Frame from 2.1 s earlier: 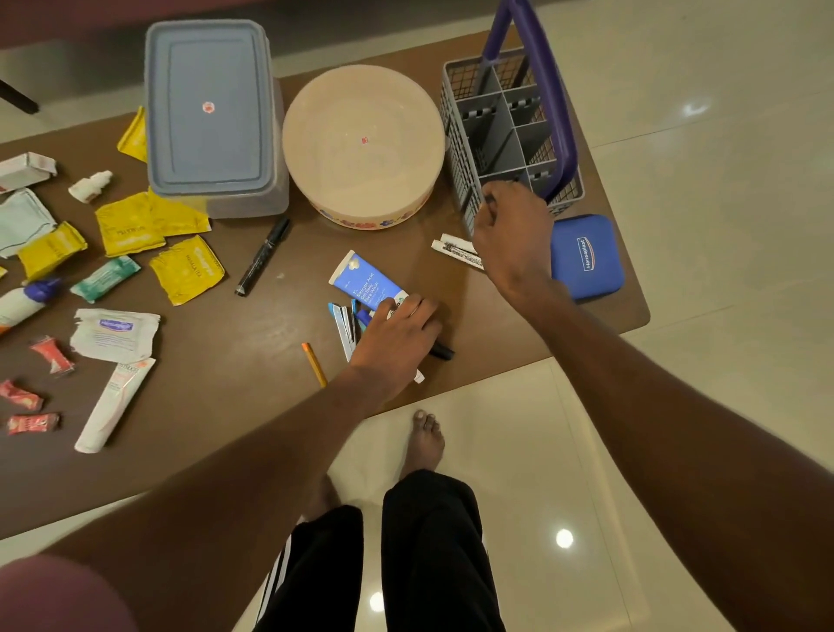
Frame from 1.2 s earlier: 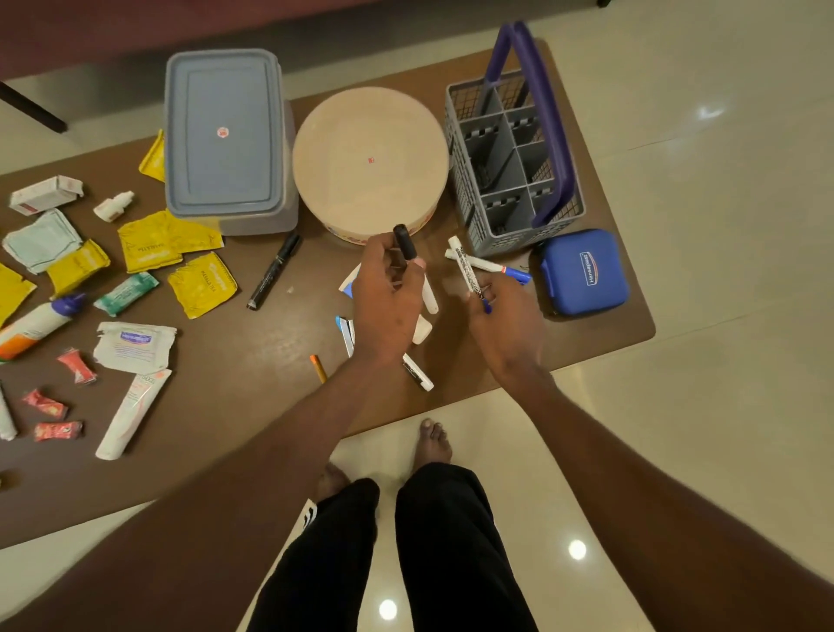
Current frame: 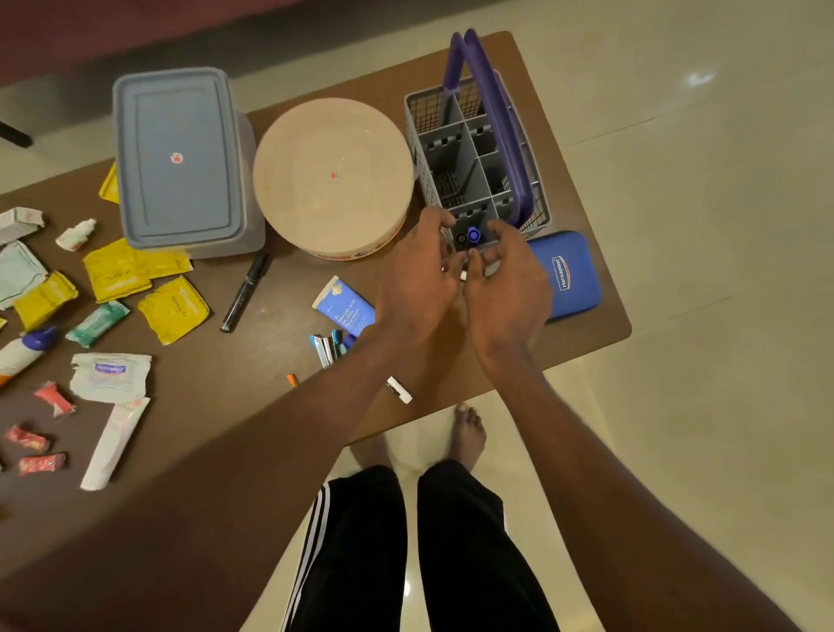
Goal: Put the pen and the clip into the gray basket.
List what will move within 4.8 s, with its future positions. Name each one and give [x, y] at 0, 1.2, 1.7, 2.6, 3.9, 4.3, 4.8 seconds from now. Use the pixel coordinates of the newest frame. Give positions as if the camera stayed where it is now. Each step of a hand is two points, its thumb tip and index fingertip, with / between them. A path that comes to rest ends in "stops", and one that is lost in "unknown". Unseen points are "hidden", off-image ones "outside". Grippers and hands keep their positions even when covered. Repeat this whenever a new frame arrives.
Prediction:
white marker with blue cap: hidden [453, 277] [433, 329] [568, 226] [538, 220] stops
white marker with blue cap: [391, 382] [368, 363] [356, 371] [554, 248] [551, 217] stops
left hand: [461, 257]/[454, 227] [393, 378]/[381, 385] [379, 381]/[366, 388] [496, 266]/[492, 243] [377, 308]/[376, 298] [300, 389]/[286, 379] [305, 407]/[286, 406]
right hand: [477, 249]/[494, 221] [451, 316]/[462, 278] [434, 331]/[437, 317] [549, 250]/[575, 241] [584, 175]/[582, 192] [395, 304]/[398, 312] [338, 393]/[352, 360]

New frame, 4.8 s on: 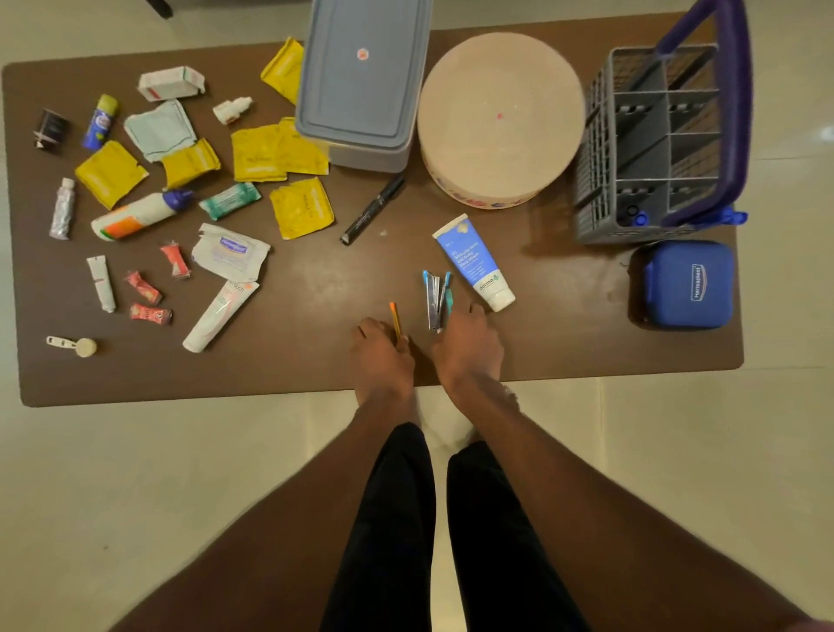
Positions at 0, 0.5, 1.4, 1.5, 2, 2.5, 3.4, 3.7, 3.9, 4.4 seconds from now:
orange pen: [396, 323] [432, 282] [705, 173] [747, 148] [736, 153] hidden hidden hidden hidden hidden
teal pen: [450, 298] [476, 303] [719, 172] [762, 152] [740, 144] hidden hidden hidden hidden hidden
black pen: [373, 210] [373, 210] [373, 210] [373, 210] [373, 210] [373, 210] [385, 228] [401, 225] [440, 186] [697, 58]
left hand: [402, 337]/[384, 330] [417, 298]/[423, 293] [668, 210]/[651, 193] [692, 192]/[689, 172] [645, 164]/[620, 161] [462, 250]/[462, 246] [367, 273]/[364, 261] [386, 259]/[371, 254] [421, 256]/[402, 250] [581, 200]/[570, 159]
right hand: [438, 333]/[458, 306] [474, 323]/[469, 318] [699, 209]/[677, 206] [733, 182]/[705, 187] [760, 156]/[772, 151] [784, 109]/[786, 126] [372, 222]/[392, 227] [391, 215]/[412, 180] [435, 175]/[458, 115] [733, 24]/outside

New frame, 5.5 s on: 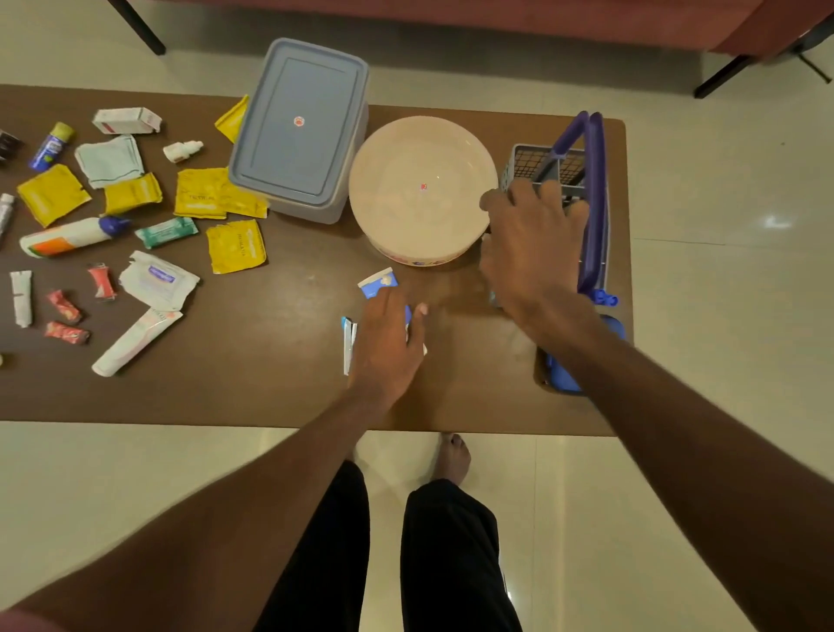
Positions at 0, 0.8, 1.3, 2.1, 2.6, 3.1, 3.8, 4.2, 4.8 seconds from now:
blue and silver stapler-like clip: [348, 344] [343, 329] [387, 283] [623, 236] [609, 225] [597, 206] [588, 208] stops
left hand: [417, 307]/[411, 304] [310, 368]/[285, 314] [330, 341]/[313, 310] [532, 261]/[513, 229] [527, 257]/[518, 230] [525, 251]/[517, 229] [371, 293]/[366, 274] [182, 319]/[176, 299] [4, 236]/[1, 223]
right hand: [493, 240]/[491, 205] [336, 338]/[351, 318] [373, 296]/[394, 267] [611, 249]/[637, 217] [601, 234]/[624, 202] [591, 215]/[612, 180] [498, 193]/[488, 172] [231, 259]/[215, 255] [83, 195]/[72, 180]

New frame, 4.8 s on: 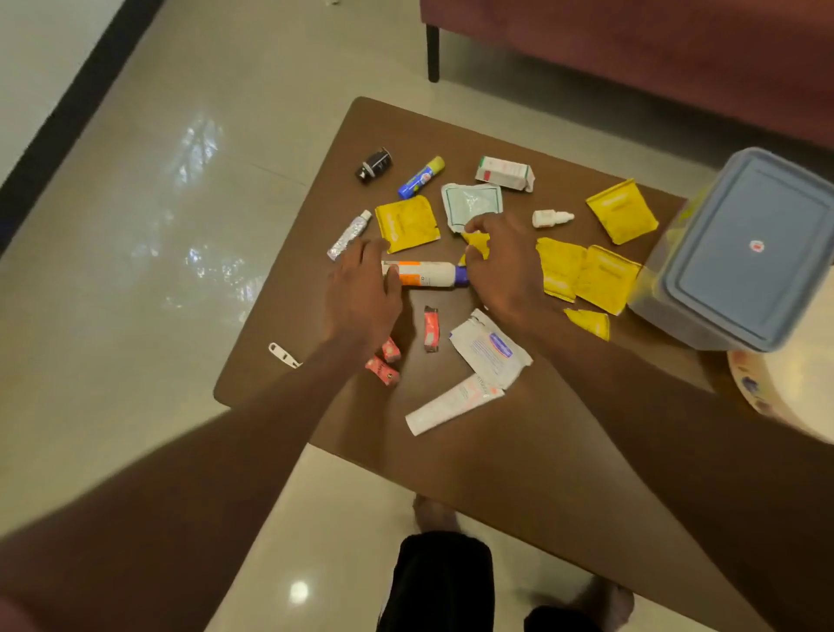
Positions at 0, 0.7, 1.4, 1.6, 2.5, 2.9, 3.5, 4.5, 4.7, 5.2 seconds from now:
blue glue stick with yellow cap: [421, 177] [417, 188] [438, 176] [503, 211] outside outside outside outside stops
left hand: [388, 267]/[380, 249] [363, 246]/[342, 229] [360, 222]/[341, 227] [394, 264]/[393, 239] outside outside outside [822, 543]/[791, 482] [804, 546]/[777, 482] [766, 539]/[742, 483]
right hand: [473, 248]/[467, 230] [435, 214]/[415, 173] [438, 188]/[441, 171] [494, 223]/[508, 213] outside outside outside outside outside outside

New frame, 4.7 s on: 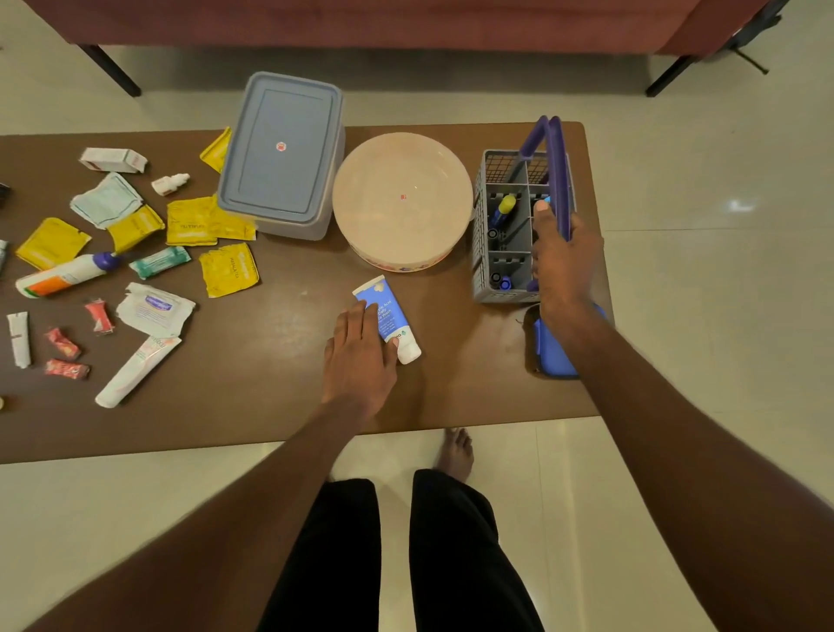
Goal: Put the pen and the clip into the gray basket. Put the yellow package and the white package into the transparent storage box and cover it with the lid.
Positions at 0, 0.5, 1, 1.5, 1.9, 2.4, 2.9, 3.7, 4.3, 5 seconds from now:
blue-gray rectangular lid: [280, 147] [280, 147] [280, 147] [280, 147] [280, 145] [287, 149] [291, 152] [293, 146] [238, 272] [247, 389]
left hand: [390, 342]/[368, 308] [371, 351]/[352, 320] [300, 357]/[285, 325] [228, 256]/[223, 239] [241, 196]/[224, 184] [227, 196]/[218, 192] [232, 190]/[221, 193] [220, 163]/[212, 181] [124, 327]/[119, 330] [174, 445]/[179, 435]
right hand: [540, 204]/[539, 213] [533, 238]/[557, 231] [364, 351]/[379, 317] [327, 236]/[333, 221] [297, 112]/[323, 75] [318, 127]/[332, 89] [317, 131]/[337, 95] [311, 111]/[335, 98] [298, 229]/[303, 218] [298, 391]/[298, 375]

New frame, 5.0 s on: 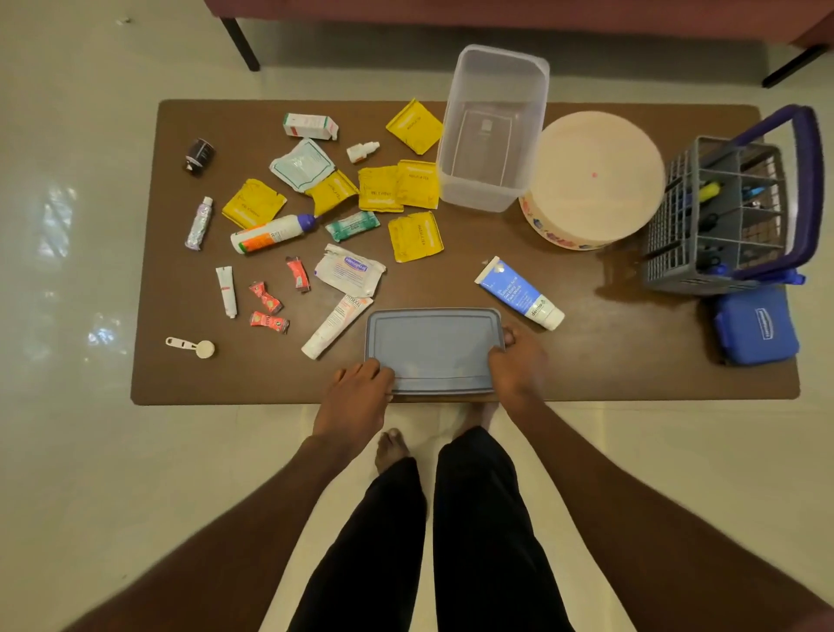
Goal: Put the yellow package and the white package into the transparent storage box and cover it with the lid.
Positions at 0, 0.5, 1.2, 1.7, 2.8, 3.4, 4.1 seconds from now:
white package with purple logo: [349, 270] [349, 270] [356, 273] [345, 249] [454, 150] [454, 150] hidden
yellow packet: [416, 236] [416, 236] [416, 236] [400, 235] [494, 98] [489, 112] [489, 112]
small green packet: [352, 225] [352, 225] [352, 225] [352, 225] [352, 225] [361, 250] [390, 179]
pair of yellow packets: [399, 186] [399, 186] [399, 186] [399, 186] [399, 186] [399, 183] [424, 151]
left hand: [383, 396]/[389, 387] [356, 345]/[355, 346] [341, 301]/[339, 249] [340, 252]/[333, 230] [414, 159]/[409, 154] [350, 260]/[348, 240] [398, 177]/[380, 170]
right hand: [497, 354]/[494, 339] [471, 312]/[467, 296] [414, 252]/[451, 235] [392, 239]/[411, 229] [480, 104]/[476, 90] [386, 216]/[377, 181] [423, 147]/[450, 125]

